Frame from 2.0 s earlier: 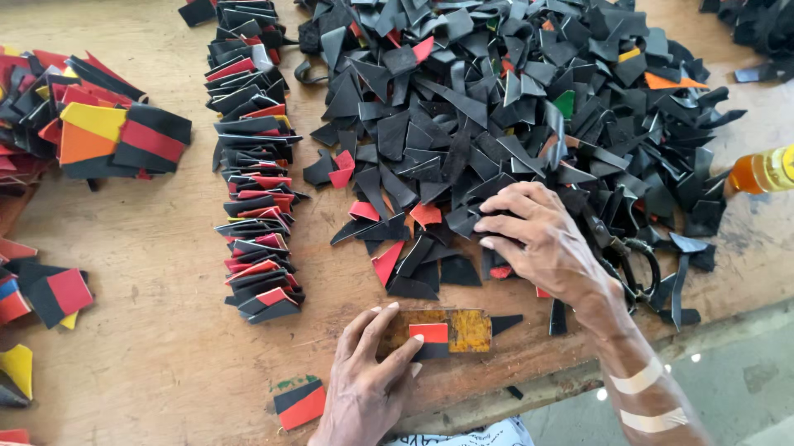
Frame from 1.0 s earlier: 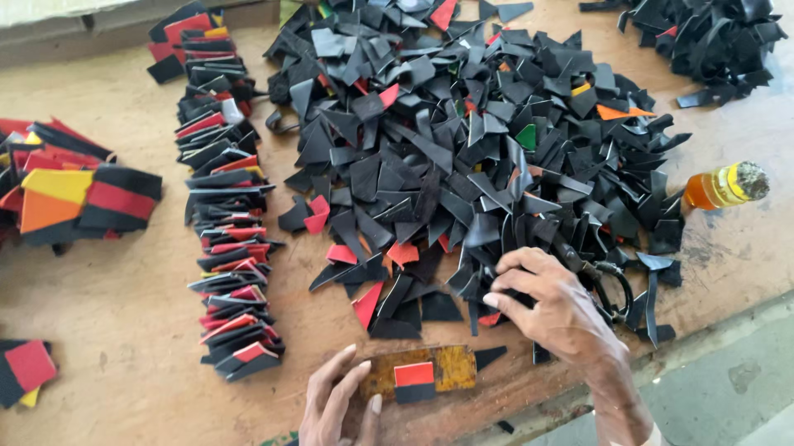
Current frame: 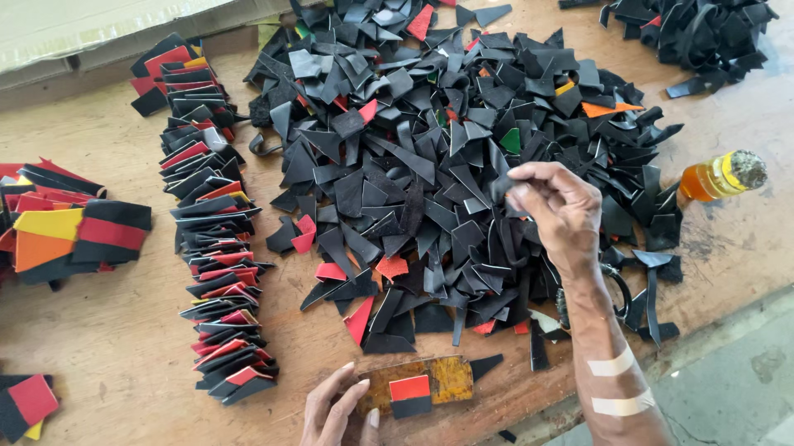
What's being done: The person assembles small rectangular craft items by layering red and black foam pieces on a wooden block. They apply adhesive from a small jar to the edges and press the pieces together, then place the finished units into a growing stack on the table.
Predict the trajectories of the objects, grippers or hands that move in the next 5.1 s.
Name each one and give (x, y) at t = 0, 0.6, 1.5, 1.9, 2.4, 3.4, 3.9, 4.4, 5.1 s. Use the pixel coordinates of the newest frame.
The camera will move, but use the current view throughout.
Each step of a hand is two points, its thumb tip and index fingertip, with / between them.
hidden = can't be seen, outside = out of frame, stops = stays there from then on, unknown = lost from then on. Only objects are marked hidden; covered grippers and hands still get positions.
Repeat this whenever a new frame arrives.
short black foam piece: (505, 190) (490, 210) (397, 346) (393, 365) (392, 367) (391, 369) (396, 366) (396, 366) (391, 375)
left hand: (374, 408)/(363, 383) (372, 411)/(364, 383) (388, 422)/(382, 397) (388, 425)/(380, 400) (388, 425)/(381, 399) (388, 427)/(380, 400) (376, 424)/(360, 395) (345, 423)/(338, 395) (406, 413)/(373, 389)
right hand: (514, 187)/(512, 173) (495, 209)/(503, 179) (406, 338)/(396, 320) (399, 356)/(394, 338) (396, 360)/(393, 349) (391, 370)/(393, 348) (421, 320)/(417, 310) (463, 313)/(463, 301) (403, 383)/(395, 357)

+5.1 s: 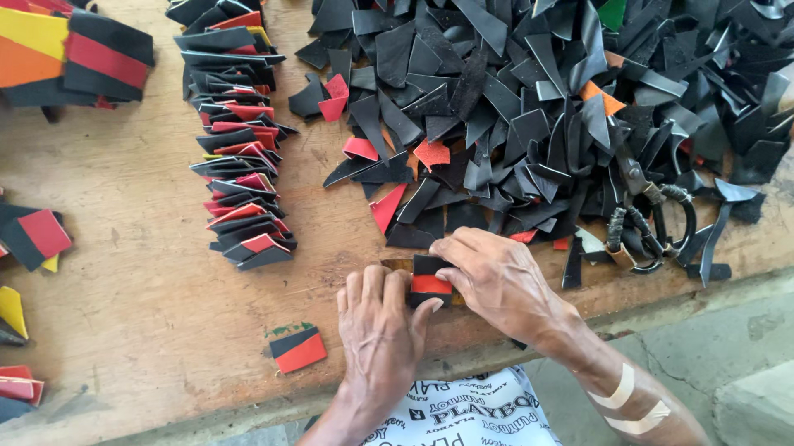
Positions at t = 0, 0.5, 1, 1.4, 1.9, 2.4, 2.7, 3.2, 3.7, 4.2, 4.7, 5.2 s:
red and black foam patch: (431, 291) (437, 295) (272, 274) (260, 267) stops
short black foam piece: (431, 265) (434, 254) (406, 266) (257, 290) (274, 277) stops
slanted red and black foam patch: (298, 349) (298, 349) (298, 349) (298, 349) (305, 344) (431, 294) (436, 296) (417, 297) (407, 306) (404, 304) (409, 308) (409, 300)
rectangular black foam strip: hidden hidden hidden hidden hidden hidden hidden (417, 238) (425, 258) (425, 257) (420, 266) (406, 276)
left hand: (439, 305)/(408, 276) (434, 302)/(420, 290) (263, 287)/(261, 266) (189, 271)/(173, 260) (231, 289)/(215, 278) (390, 315)/(390, 259) (395, 318)/(399, 255) (378, 331)/(383, 281) (424, 344)/(392, 274) (428, 341)/(407, 272) (421, 333)/(400, 287) (412, 328)/(409, 302)
right hand: (442, 276)/(437, 248) (444, 261)/(444, 245) (414, 274)/(406, 258) (266, 303)/(270, 286) (320, 352)/(312, 334) (440, 324)/(448, 259) (444, 325)/(447, 270) (429, 243)/(435, 230) (435, 253)/(434, 241) (437, 253)/(436, 240) (429, 262)/(424, 248) (414, 271)/(408, 257)

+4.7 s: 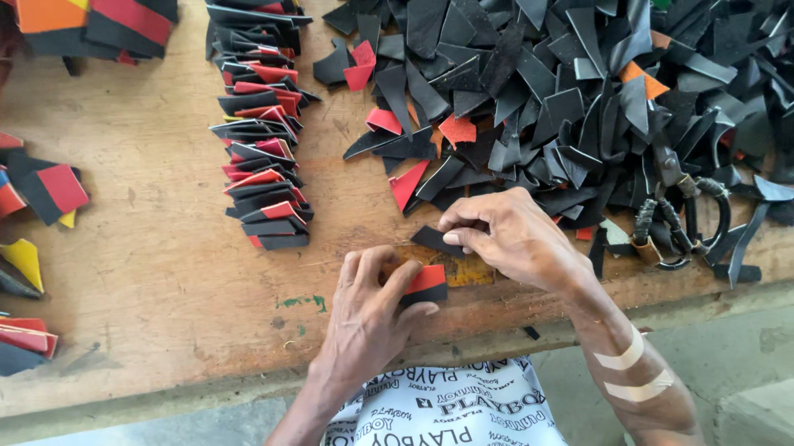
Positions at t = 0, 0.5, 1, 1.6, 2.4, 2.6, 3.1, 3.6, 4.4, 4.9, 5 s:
rectangular black foam strip: (438, 242) (423, 251) (426, 250) (426, 250) (426, 250) (423, 249) (426, 240) (423, 191) (403, 190) stops
long black foam scrap: hidden hidden hidden hidden hidden hidden hidden hidden (629, 30) outside hidden
left hand: (434, 309)/(416, 262) (425, 305)/(424, 277) (409, 296)/(383, 263) (428, 311)/(409, 261) (425, 308)/(402, 271) (422, 301)/(414, 276) stops
right hand: (448, 238)/(443, 223) (432, 246)/(426, 232) (474, 209)/(454, 198) (465, 223)/(460, 210) (464, 223)/(453, 208) (433, 252)/(433, 227) (441, 241)/(449, 230) (470, 185)/(475, 162) (638, 38)/(639, 9) outside (525, 99)/(558, 31)

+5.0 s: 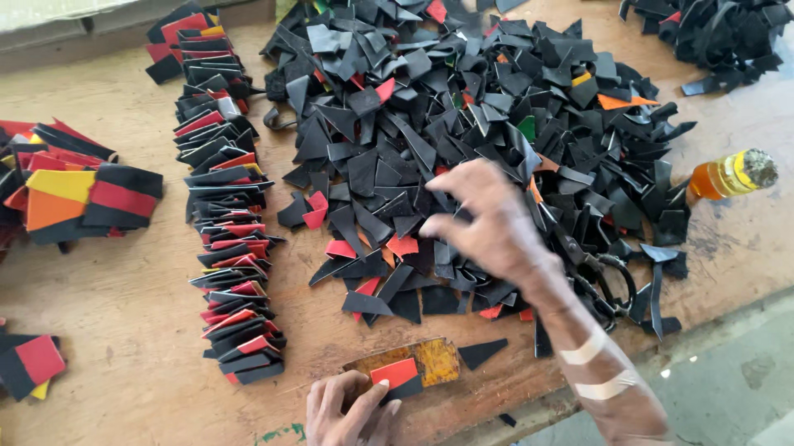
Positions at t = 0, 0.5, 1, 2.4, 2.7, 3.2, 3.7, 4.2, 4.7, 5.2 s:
tapered black foam strip: hidden (446, 206) (430, 223) (387, 346) (390, 351) (366, 364) (373, 342) (382, 344) (381, 353) (376, 354)
left hand: (394, 401)/(381, 383) (391, 407)/(382, 387) (393, 405)/(383, 384) (370, 371)/(370, 352) (370, 424)/(374, 396) (397, 439)/(391, 399) (396, 437)/(389, 397) (396, 436)/(391, 396) (397, 437)/(393, 396) (387, 445)/(394, 394)
right hand: (430, 225)/(438, 184) (476, 202)/(468, 193) (458, 229)/(451, 208) (400, 327)/(378, 326) (395, 341)/(366, 354) (375, 355)/(347, 348) (379, 339)/(360, 334) (397, 351)/(402, 340) (394, 350)/(392, 337) (393, 347)/(393, 332)

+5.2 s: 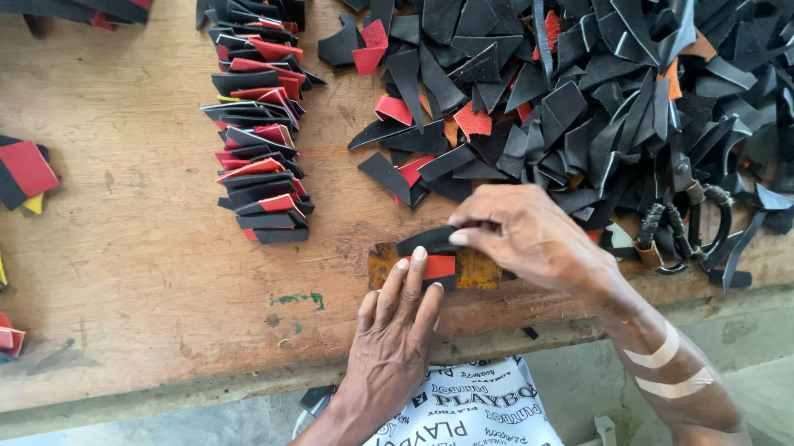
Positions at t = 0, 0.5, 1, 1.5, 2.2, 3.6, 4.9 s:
tapered black foam strip: (429, 240) (429, 242) (431, 249) (428, 243) (429, 243) (441, 231) (454, 251)
left hand: (415, 329)/(433, 283) (427, 317)/(430, 274) (407, 310)/(423, 262) (400, 309)/(431, 258) (405, 314)/(442, 261) (422, 264)/(437, 237) (439, 260)/(440, 242)
right hand: (452, 237)/(453, 220) (457, 255)/(463, 222) (460, 258)/(453, 234) (462, 251)/(447, 227) (479, 283)/(457, 255) (466, 246)/(464, 236) (458, 257)/(461, 241)

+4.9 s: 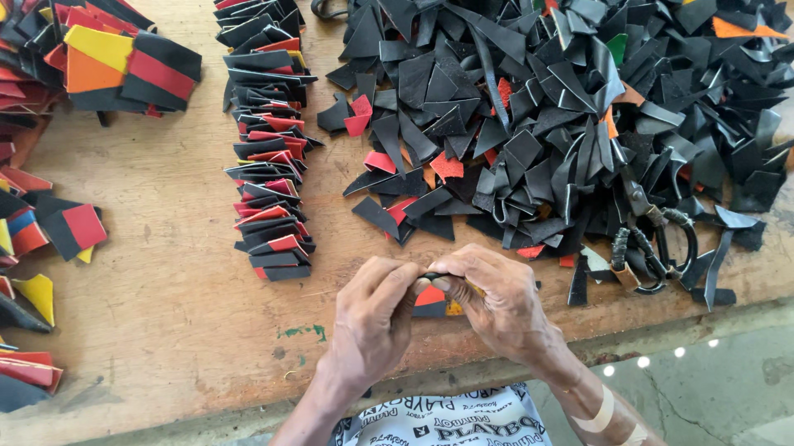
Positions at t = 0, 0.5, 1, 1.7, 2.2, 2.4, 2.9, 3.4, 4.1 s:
worn yellow rectangular block: (440, 297) (440, 297) (440, 297) (440, 297) (440, 297) (440, 297) (440, 297) (418, 294) (362, 319)
slanted red and black foam patch: (429, 301) (429, 301) (420, 292) (416, 301) (415, 297) (387, 287) (386, 294) (268, 255) (286, 246)
tapered black foam strip: (432, 275) (435, 274) (442, 257) (442, 254) (451, 258) (452, 273) (402, 294) (287, 262) (300, 264)
left hand: (419, 284)/(418, 267) (423, 289)/(418, 267) (418, 312)/(392, 280) (411, 319)/(397, 280) (405, 308)/(396, 297) (391, 298)/(389, 269) (392, 316)/(387, 275) (276, 272)/(286, 233) (302, 275)/(288, 249)
right hand: (437, 281)/(437, 266) (436, 297)/(429, 266) (460, 270)/(464, 242) (460, 262)/(445, 243) (464, 258)/(464, 250) (477, 284)/(472, 276) (409, 291)/(409, 268) (440, 328)/(432, 262) (402, 355)/(390, 294)

